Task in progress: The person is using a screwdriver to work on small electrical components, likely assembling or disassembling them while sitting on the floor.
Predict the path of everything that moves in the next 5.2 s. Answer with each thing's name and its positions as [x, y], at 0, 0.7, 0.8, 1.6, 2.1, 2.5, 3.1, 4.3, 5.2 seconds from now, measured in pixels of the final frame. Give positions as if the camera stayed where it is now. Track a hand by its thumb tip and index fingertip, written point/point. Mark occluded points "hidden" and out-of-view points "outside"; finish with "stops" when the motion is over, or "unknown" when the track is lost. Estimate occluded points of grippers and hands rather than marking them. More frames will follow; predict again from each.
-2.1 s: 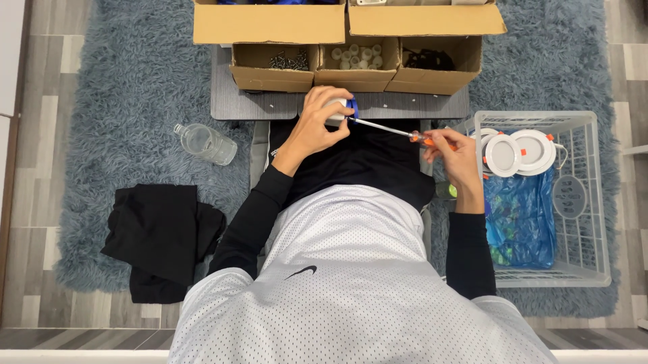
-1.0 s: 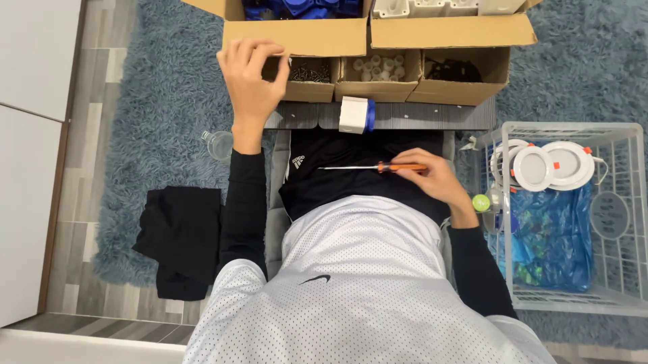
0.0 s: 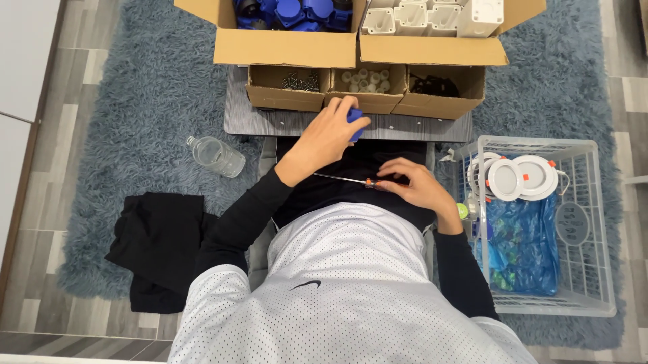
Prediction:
orange-handled screwdriver: [362, 182] [363, 181] [363, 181] [363, 181] [367, 176] [379, 173] [381, 174] [360, 182] [359, 183]
blue socket cover with black insert: [355, 123] [368, 151] [367, 151] [324, 135] [312, 137] [315, 144] [317, 147] [307, 149] [309, 146]
left hand: [347, 144]/[364, 121] [375, 169]/[374, 147] [377, 169]/[372, 147] [323, 133]/[324, 121] [295, 128]/[316, 121] [327, 138]/[328, 136] [332, 139]/[330, 141] [319, 131]/[317, 145] [324, 131]/[320, 145]
right hand: [383, 187]/[380, 177] [384, 133]/[378, 128] [387, 132]/[381, 130] [397, 159]/[397, 148] [391, 192]/[390, 181] [395, 188]/[395, 177] [395, 186]/[398, 176] [375, 197]/[374, 186] [372, 199]/[369, 190]

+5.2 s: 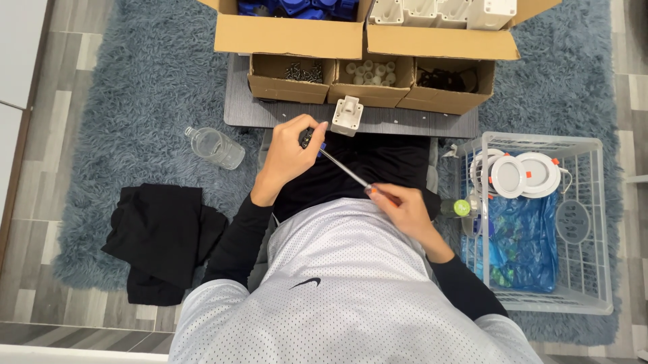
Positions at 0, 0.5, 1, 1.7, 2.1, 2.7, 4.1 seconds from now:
blue socket cover with black insert: [311, 141] [308, 139] [314, 143] [309, 143] [300, 130] [355, 160] [362, 166]
left hand: [327, 125]/[322, 140] [321, 125]/[319, 135] [327, 128]/[323, 141] [321, 128]/[317, 144] [322, 129]/[309, 121] [353, 147]/[367, 144] [363, 165]/[374, 144]
right hand: [373, 195]/[370, 186] [374, 200]/[372, 188] [375, 199]/[368, 200] [371, 201]/[369, 190] [375, 186]/[375, 175] [345, 184]/[362, 145] [350, 177]/[368, 146]

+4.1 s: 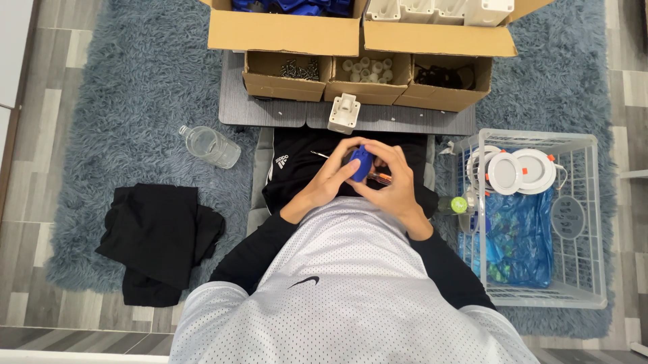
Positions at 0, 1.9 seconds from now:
right hand: [348, 175]/[365, 144] [391, 141]/[394, 129]

